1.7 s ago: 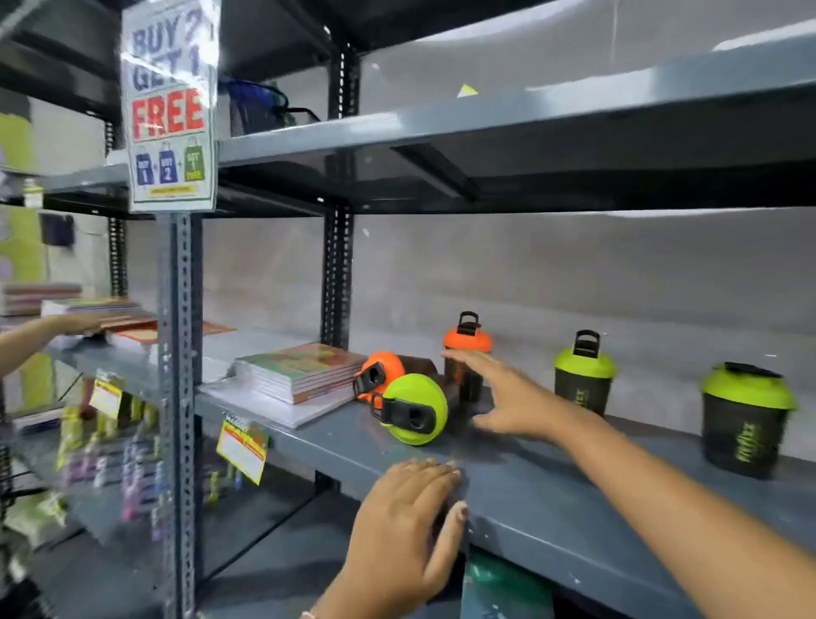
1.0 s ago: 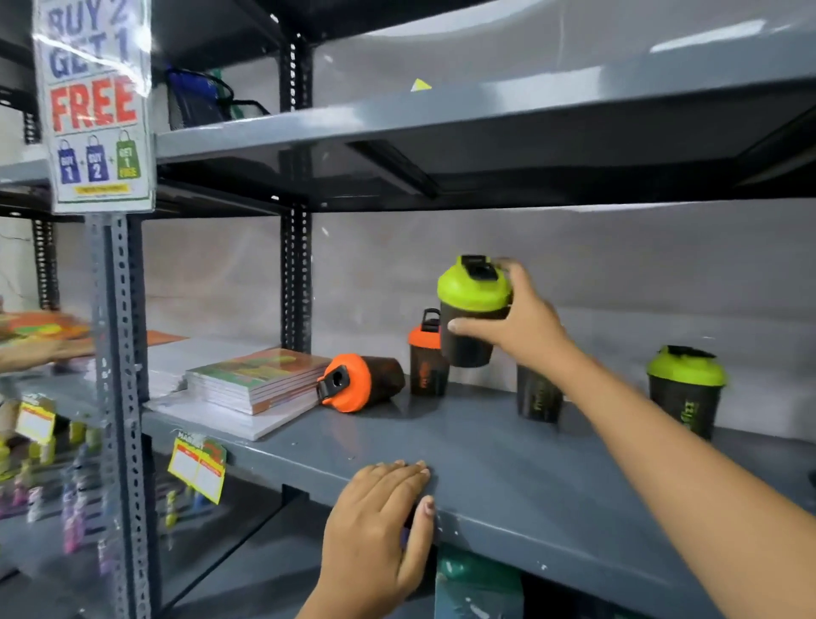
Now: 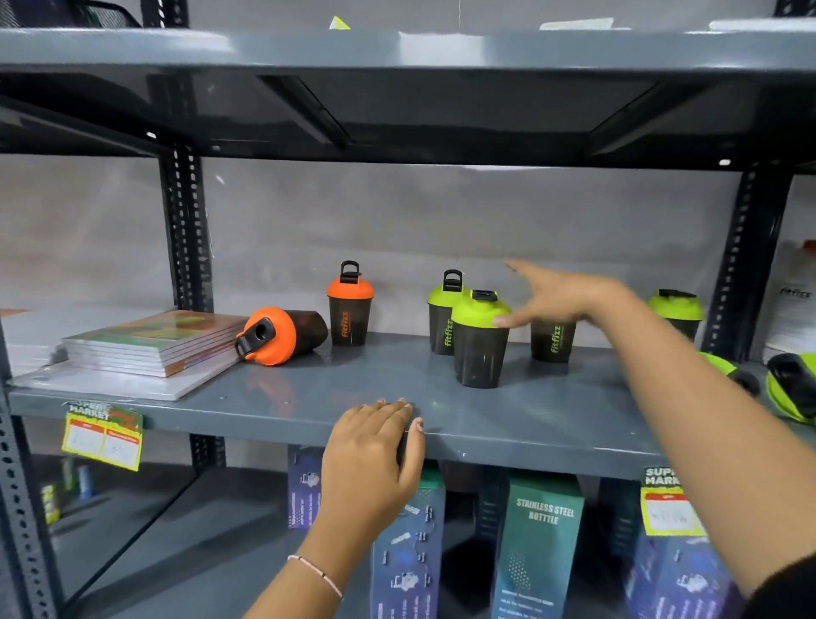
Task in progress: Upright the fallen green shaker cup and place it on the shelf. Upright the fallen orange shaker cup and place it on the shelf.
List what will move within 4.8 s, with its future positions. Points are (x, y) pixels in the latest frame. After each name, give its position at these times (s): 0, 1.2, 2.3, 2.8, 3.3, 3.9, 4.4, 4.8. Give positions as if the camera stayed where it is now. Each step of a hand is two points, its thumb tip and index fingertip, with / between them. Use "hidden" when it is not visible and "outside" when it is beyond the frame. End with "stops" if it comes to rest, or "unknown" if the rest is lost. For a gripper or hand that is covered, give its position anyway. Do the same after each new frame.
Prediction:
green-lidded shaker cup: (481, 341) (495, 343) stops
orange-lidded shaker cup: (282, 334) (282, 334) (297, 289) (367, 332) (366, 332) (367, 334) (360, 333) (360, 333)
left hand: (412, 422)/(410, 415) (398, 431)/(398, 418) (351, 417)/(357, 407) (355, 416)/(363, 413) (351, 418)/(362, 413) (350, 418)/(360, 413) (348, 424)/(354, 416) (456, 429)/(455, 424)
right hand: (493, 325)/(504, 261) (472, 292)/(501, 290) (290, 309)/(286, 256) (347, 319)/(367, 275) (396, 292)/(355, 291) (357, 284)/(366, 281) (333, 254)/(367, 261) (633, 368)/(752, 361)

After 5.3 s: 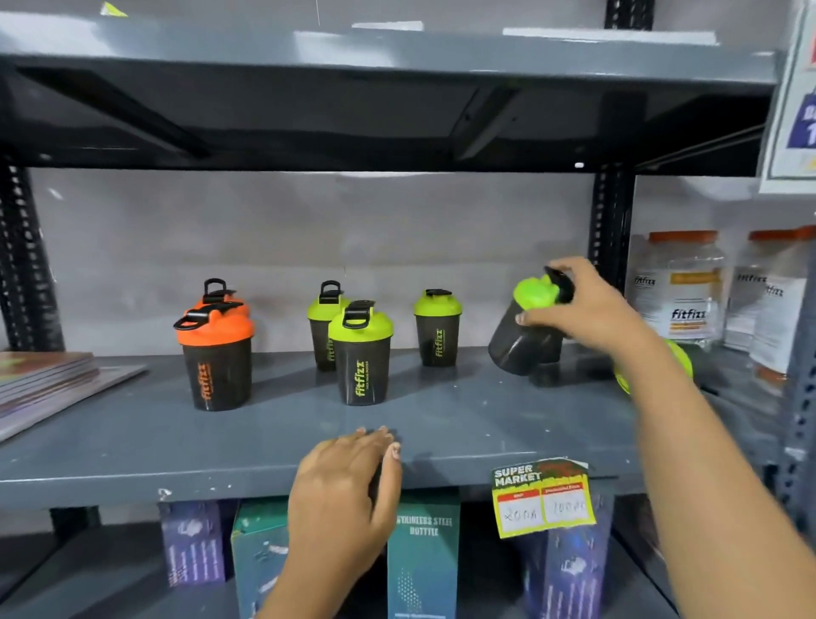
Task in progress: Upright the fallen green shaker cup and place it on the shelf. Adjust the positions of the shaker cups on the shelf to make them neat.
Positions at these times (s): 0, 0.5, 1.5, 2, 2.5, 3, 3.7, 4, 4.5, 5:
green-lidded shaker cup: (530, 325) (503, 349) (490, 351) (485, 349) (485, 349) (485, 349) (485, 349) (485, 349) (485, 349) (473, 348)
green-lidded shaker cup: (682, 366) (682, 366) (682, 366) (682, 366) (676, 364) (660, 297) (624, 343) (620, 347) (621, 347) (602, 346)
left hand: (389, 452)/(394, 447) (389, 448)/(394, 444) (391, 449)/(396, 443) (389, 450)/(394, 447) (389, 449)/(388, 448) (416, 437)/(413, 461) (536, 453)/(521, 450) (535, 451)/(522, 450) (499, 373)/(476, 383) (508, 373)/(458, 357)
right hand: (517, 322)/(546, 271) (482, 344)/(488, 296) (467, 305)/(490, 296) (469, 275)/(502, 290) (623, 388)/(641, 347) (635, 274)/(639, 255) (613, 322)/(584, 297) (584, 322)/(600, 303) (585, 326)/(644, 285) (571, 383)/(603, 364)

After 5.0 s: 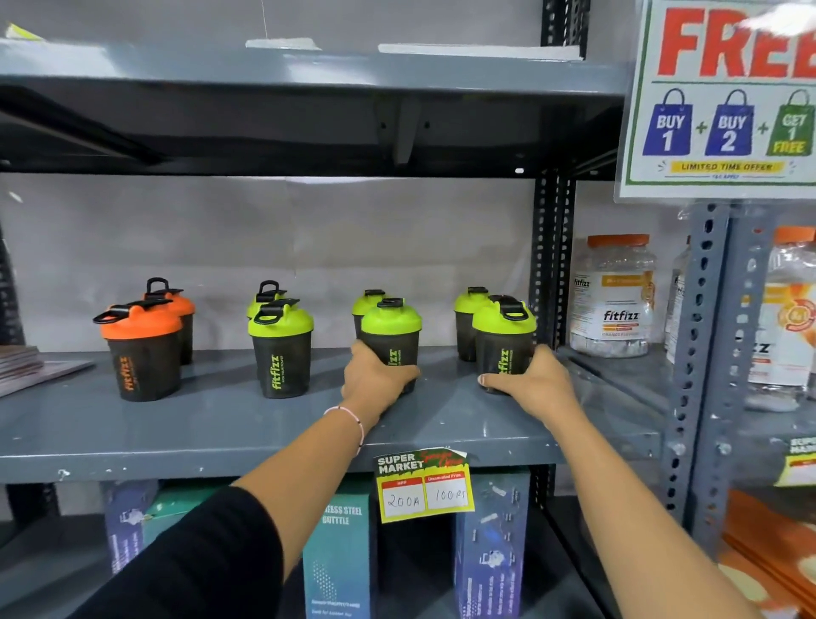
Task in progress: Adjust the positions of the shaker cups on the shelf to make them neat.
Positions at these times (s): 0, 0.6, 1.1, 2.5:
green-lidded shaker cup: (281, 350) (281, 350) (281, 350) (239, 353)
orange-lidded shaker cup: (143, 351) (143, 351) (143, 351) (102, 351)
green-lidded shaker cup: (390, 345) (377, 344) (376, 344) (351, 348)
green-lidded shaker cup: (504, 343) (493, 343) (493, 345) (436, 348)
left hand: (420, 369)/(376, 353) (403, 369)/(362, 356) (413, 374)/(360, 356) (124, 369)/(79, 350)
right hand: (480, 380)/(516, 362) (468, 382)/(508, 360) (471, 389)/(513, 361) (201, 386)/(249, 355)

